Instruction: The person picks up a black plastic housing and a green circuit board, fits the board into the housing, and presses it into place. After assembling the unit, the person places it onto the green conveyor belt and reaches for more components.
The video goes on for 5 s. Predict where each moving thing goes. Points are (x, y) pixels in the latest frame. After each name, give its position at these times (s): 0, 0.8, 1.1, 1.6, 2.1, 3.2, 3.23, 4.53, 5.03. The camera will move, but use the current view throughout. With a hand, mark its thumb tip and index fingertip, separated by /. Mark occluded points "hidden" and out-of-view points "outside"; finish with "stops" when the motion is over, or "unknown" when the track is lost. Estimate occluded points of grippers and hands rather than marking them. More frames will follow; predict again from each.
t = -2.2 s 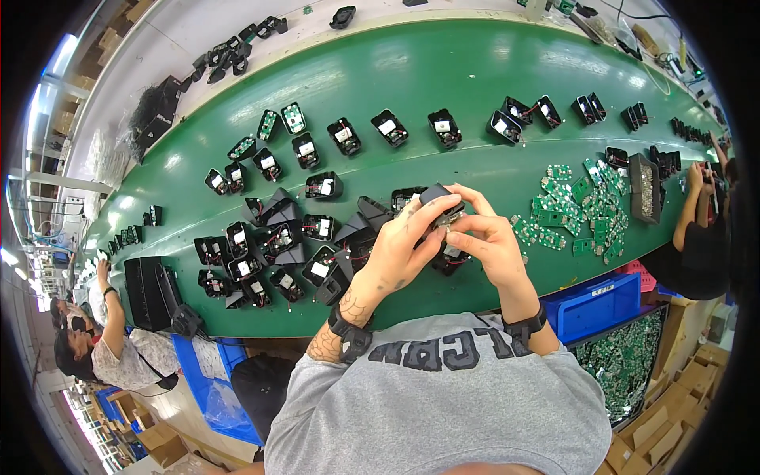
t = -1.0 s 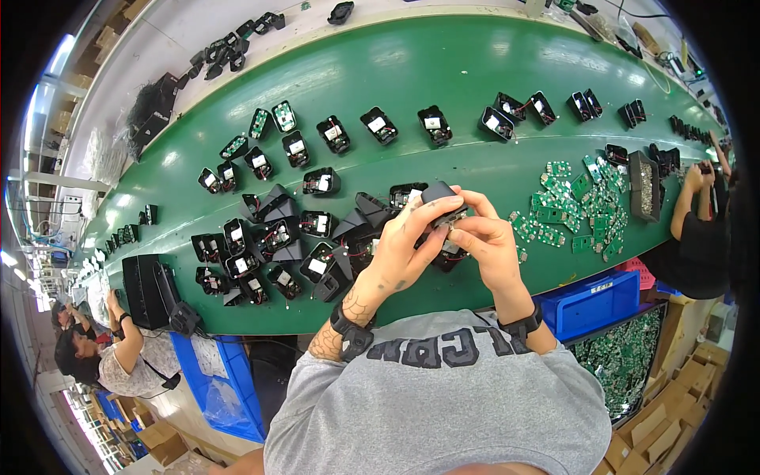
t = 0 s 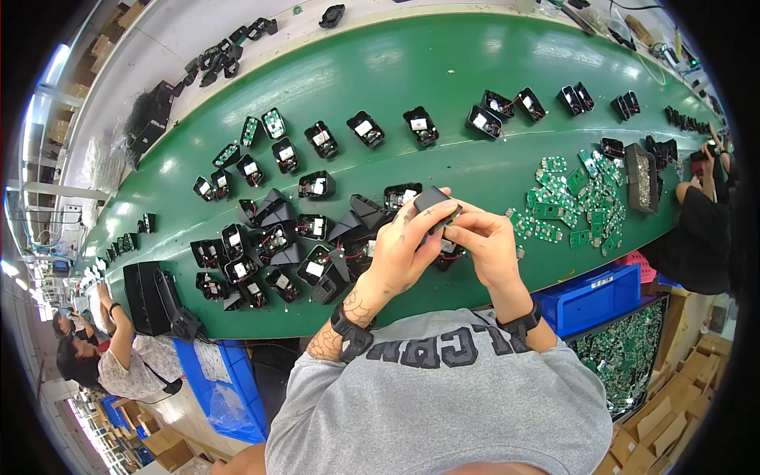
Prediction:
black plastic housing: (435, 208) (440, 214) (451, 220) (453, 216) (460, 219) (471, 218) (469, 216) (353, 100) (353, 100)
green circuit board: (449, 220) (459, 219) (472, 213) (462, 220) (462, 218) (470, 218) (468, 216) (352, 99) (352, 99)
left hand: (436, 232)/(449, 203) (447, 220)/(446, 180) (461, 243)/(463, 191) (455, 219)/(460, 179) (474, 236)/(452, 174) (473, 241)/(463, 179) (474, 239)/(464, 178) (217, 125)/(198, 125) (226, 175)/(210, 177)
right hand: (448, 234)/(443, 227) (471, 213)/(470, 204) (483, 207)/(483, 192) (476, 218)/(481, 195) (477, 217)/(481, 192) (482, 216)/(476, 185) (482, 216)/(476, 187) (605, 410)/(617, 405) (436, 120)/(458, 85)

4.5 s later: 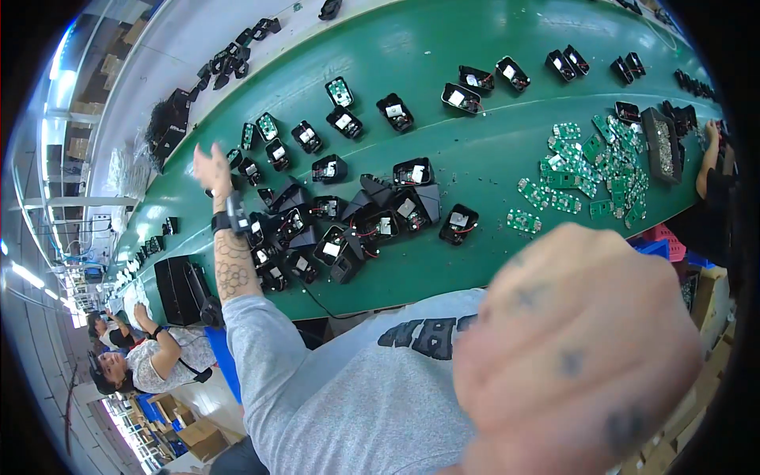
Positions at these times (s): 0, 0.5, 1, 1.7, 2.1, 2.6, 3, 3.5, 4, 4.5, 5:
black plastic housing: (476, 80) (476, 80) (476, 80) (476, 80) (476, 80) (476, 80) (476, 80) (419, 75) (381, 109) (414, 176) (440, 182)
green circuit board: hidden hidden hidden hidden hidden hidden hidden (533, 191) (532, 192) (501, 212) (476, 220)
black plastic housing: (395, 113) (395, 113) (371, 119) (358, 126) (402, 137) (425, 151) (440, 162) hidden hidden hidden hidden
black plastic housing: (344, 122) (344, 122) (344, 122) (335, 143) hidden hidden hidden hidden hidden hidden hidden
black plastic housing: (308, 138) (308, 138) (308, 138) (315, 138) (359, 154) hidden hidden hidden hidden hidden hidden
left hand: (212, 143)/(197, 145) (229, 185)/(216, 188) (296, 151)/(268, 148) (328, 153)/(307, 125) (366, 183)/(359, 138) (368, 179)/(353, 148) (356, 151)/(358, 142) (408, 68)/(429, 53) (388, 110)/(385, 93) (417, 189)/(397, 138) (439, 194)/(429, 145)
right hand: (423, 414)/(464, 416) (403, 108)/(423, 69) (356, 141)/(371, 97) (358, 141)/(351, 115) (408, 153)/(390, 132) (436, 166)/(423, 136) (448, 157)/(451, 144) (551, 159)/(544, 153) (535, 201)/(541, 184) (519, 218)/(496, 195) (488, 219)/(471, 187)

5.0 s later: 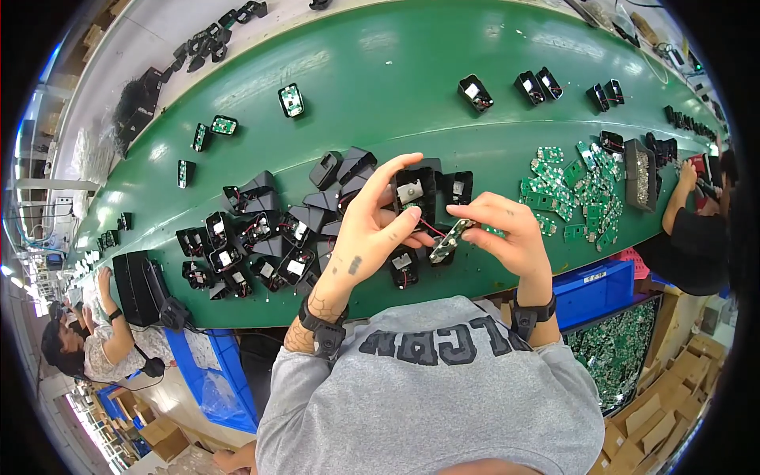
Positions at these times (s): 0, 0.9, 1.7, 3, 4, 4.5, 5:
black plastic housing: (416, 196) (424, 201) (437, 209) (411, 211) (407, 221) (415, 230) (404, 231)
green circuit board: (450, 240) (458, 236) (449, 234) (443, 191) (439, 193) (441, 198) (437, 201)
left hand: (418, 212)/(413, 159) (427, 216)/(426, 166) (447, 228)/(441, 184) (433, 210)/(404, 183) (424, 215)/(401, 191) (431, 224)/(410, 204) (427, 227)/(398, 204)
right hand: (463, 240)/(451, 208) (466, 229)/(449, 202) (457, 223)/(450, 204) (439, 207)/(444, 203) (434, 211)/(437, 206) (435, 218)/(438, 207) (432, 219)/(436, 214)

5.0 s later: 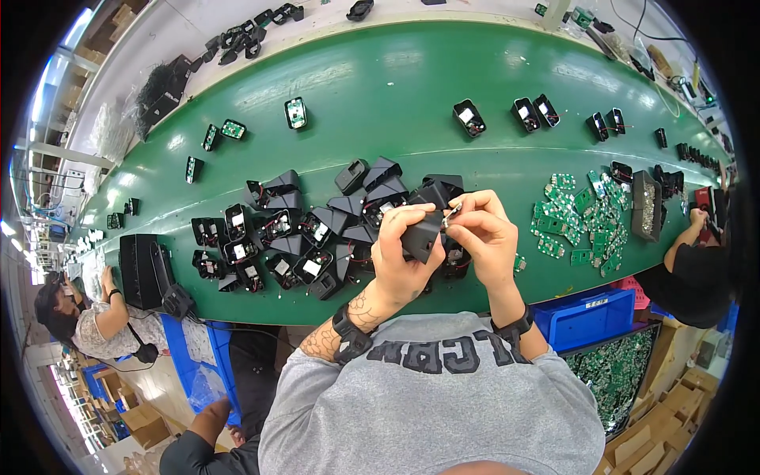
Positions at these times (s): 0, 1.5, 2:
black plastic housing: (423, 235) (433, 244) (426, 215)
green circuit board: (451, 214) (459, 227) (449, 229)
left hand: (440, 238)/(417, 212) (447, 241)/(432, 215) (438, 237)/(421, 196)
right hand: (445, 231)/(451, 226) (454, 240)/(466, 215) (451, 235)/(457, 211)

